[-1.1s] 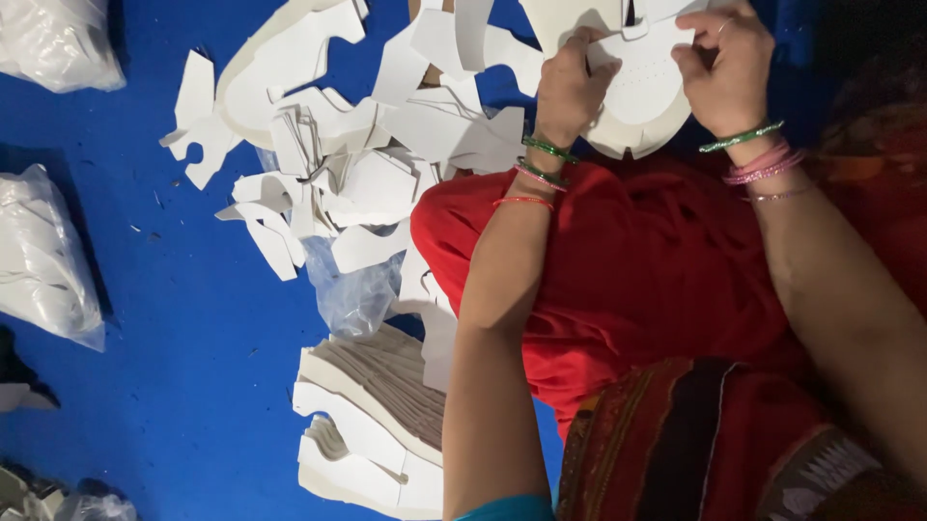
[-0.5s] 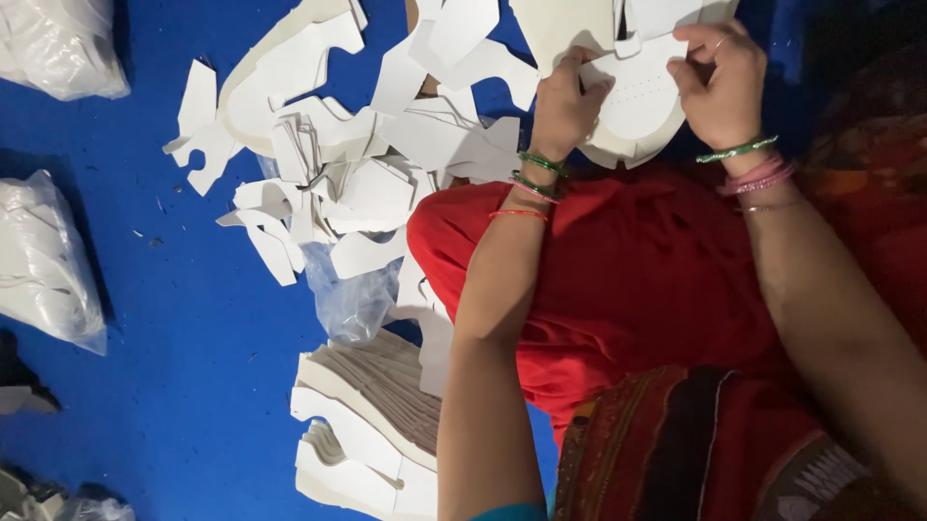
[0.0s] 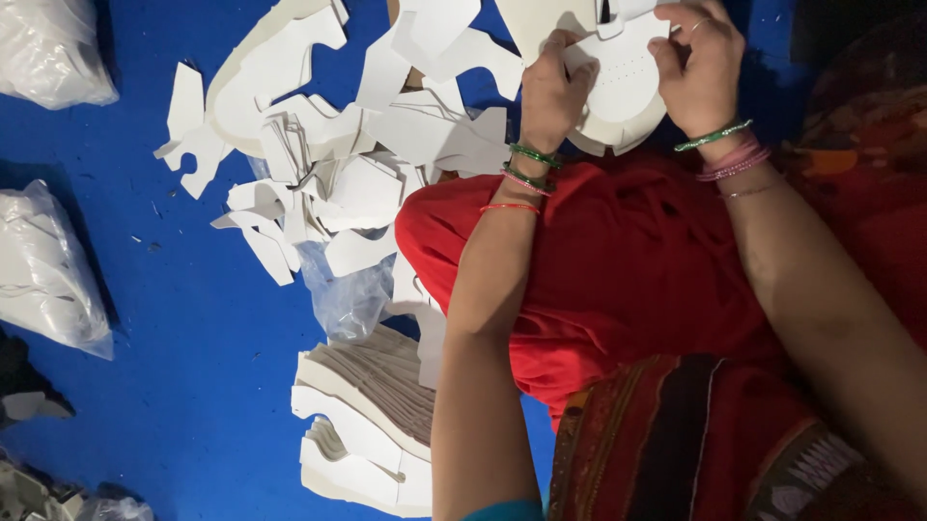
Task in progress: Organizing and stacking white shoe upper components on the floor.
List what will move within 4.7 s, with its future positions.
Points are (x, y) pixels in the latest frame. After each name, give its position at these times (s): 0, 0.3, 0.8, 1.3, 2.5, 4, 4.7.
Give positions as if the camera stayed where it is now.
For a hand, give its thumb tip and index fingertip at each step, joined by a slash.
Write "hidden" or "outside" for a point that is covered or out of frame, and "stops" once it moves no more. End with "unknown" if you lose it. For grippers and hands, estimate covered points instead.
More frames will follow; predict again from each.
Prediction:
white perforated toe piece: (620, 75) (617, 76) (621, 69) (619, 72) (625, 82) (645, 70) hidden
white curved shoe side panel: (385, 69) (385, 69) (385, 69) (385, 69) (385, 69) (412, 54) (433, 55)
left hand: (592, 62)/(576, 39) (590, 63)/(574, 37) (585, 61)/(561, 25) (588, 63)/(569, 25) (619, 27)/(630, 9) outside (439, 73)/(436, 55)
right hand: (659, 46)/(660, 21) (654, 50)/(657, 23) (649, 50)/(653, 21) (647, 49)/(655, 21) (639, 62)/(645, 46) (688, 61)/(687, 49) (482, 40)/(473, 33)

